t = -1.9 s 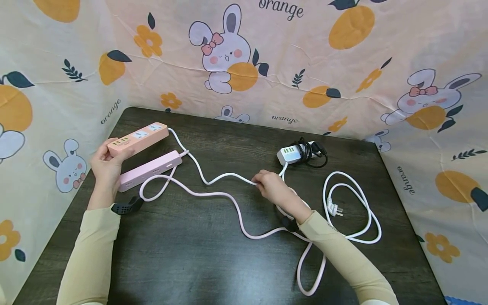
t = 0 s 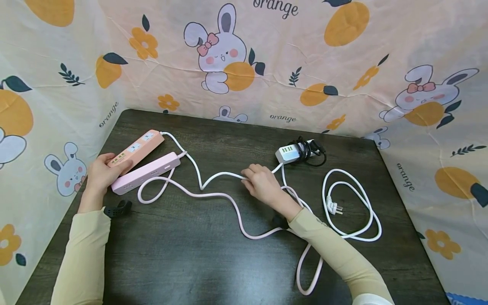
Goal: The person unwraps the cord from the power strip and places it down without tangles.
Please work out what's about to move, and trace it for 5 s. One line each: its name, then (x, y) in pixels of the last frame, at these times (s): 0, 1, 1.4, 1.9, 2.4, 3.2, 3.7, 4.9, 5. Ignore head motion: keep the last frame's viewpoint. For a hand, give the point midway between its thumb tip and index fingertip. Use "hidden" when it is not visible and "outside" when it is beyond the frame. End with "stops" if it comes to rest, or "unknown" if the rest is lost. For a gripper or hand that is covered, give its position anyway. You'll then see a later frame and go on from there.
white power strip with black cord: (298, 151) (298, 151) (298, 151) (298, 151) (298, 152) (299, 150) (300, 152) (288, 143) (284, 141)
left hand: (118, 157) (147, 142) (180, 141) (256, 149) (286, 150) (285, 152) (288, 155) (273, 142) (269, 140)
right hand: (241, 177) (280, 157) (295, 156) (308, 154) (316, 150) (317, 146) (319, 146) (314, 134) (312, 133)

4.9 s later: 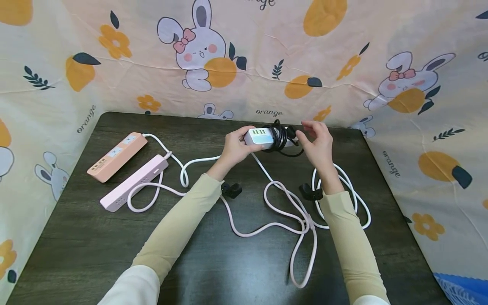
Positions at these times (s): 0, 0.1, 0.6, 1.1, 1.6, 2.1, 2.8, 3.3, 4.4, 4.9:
white power strip with black cord: (274, 137) (270, 135) (246, 129) (220, 132) (214, 136) (220, 139) (223, 142) stops
left hand: (259, 137) (255, 135) (226, 128) (201, 132) (194, 139) (202, 142) (204, 145) (205, 145) stops
right hand: (299, 127) (297, 125) (284, 116) (262, 117) (238, 123) (243, 132) (244, 138) (246, 137) (247, 140) (246, 141)

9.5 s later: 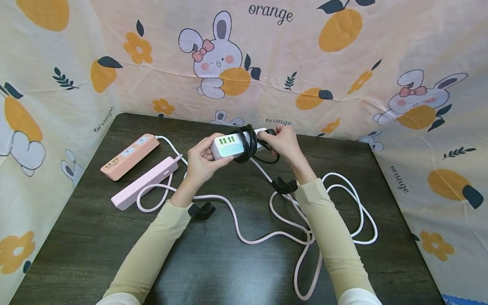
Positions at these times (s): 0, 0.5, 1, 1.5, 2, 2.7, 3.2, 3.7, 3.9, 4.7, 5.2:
white power strip with black cord: (242, 143) (229, 133) (233, 137) (228, 135) (226, 134) (228, 134) (229, 134) (230, 133) (230, 133) (230, 137) (229, 140)
left hand: (227, 147) (211, 137) (212, 141) (208, 139) (206, 137) (208, 138) (209, 138) (209, 137) (210, 137) (206, 139) (205, 141)
right hand: (265, 137) (264, 151) (294, 126) (302, 144) (304, 148) (310, 163) (305, 176) (306, 173) (291, 162) (244, 149) (268, 140)

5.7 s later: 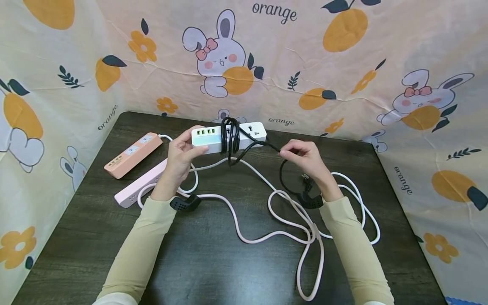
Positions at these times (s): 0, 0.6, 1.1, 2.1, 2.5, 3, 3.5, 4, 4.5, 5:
white power strip with black cord: (229, 137) (230, 141) (230, 141) (214, 126) (217, 127) (220, 128) (222, 129) (223, 129) (225, 130) (226, 132)
left hand: (205, 138) (207, 141) (206, 142) (190, 129) (193, 129) (196, 130) (197, 131) (198, 131) stops
right hand: (280, 154) (293, 136) (319, 124) (322, 160) (307, 168) (304, 182) (301, 188) (289, 178) (249, 155) (255, 147)

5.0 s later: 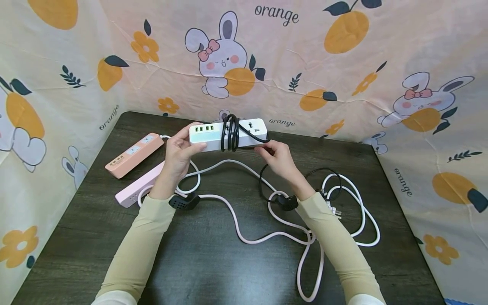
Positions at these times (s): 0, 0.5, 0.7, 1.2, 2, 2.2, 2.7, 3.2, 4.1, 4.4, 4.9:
right hand: (256, 148) (281, 134) (278, 145) (266, 165) (305, 122) (321, 120) (319, 151) (286, 169) (287, 193) (286, 193) (251, 164)

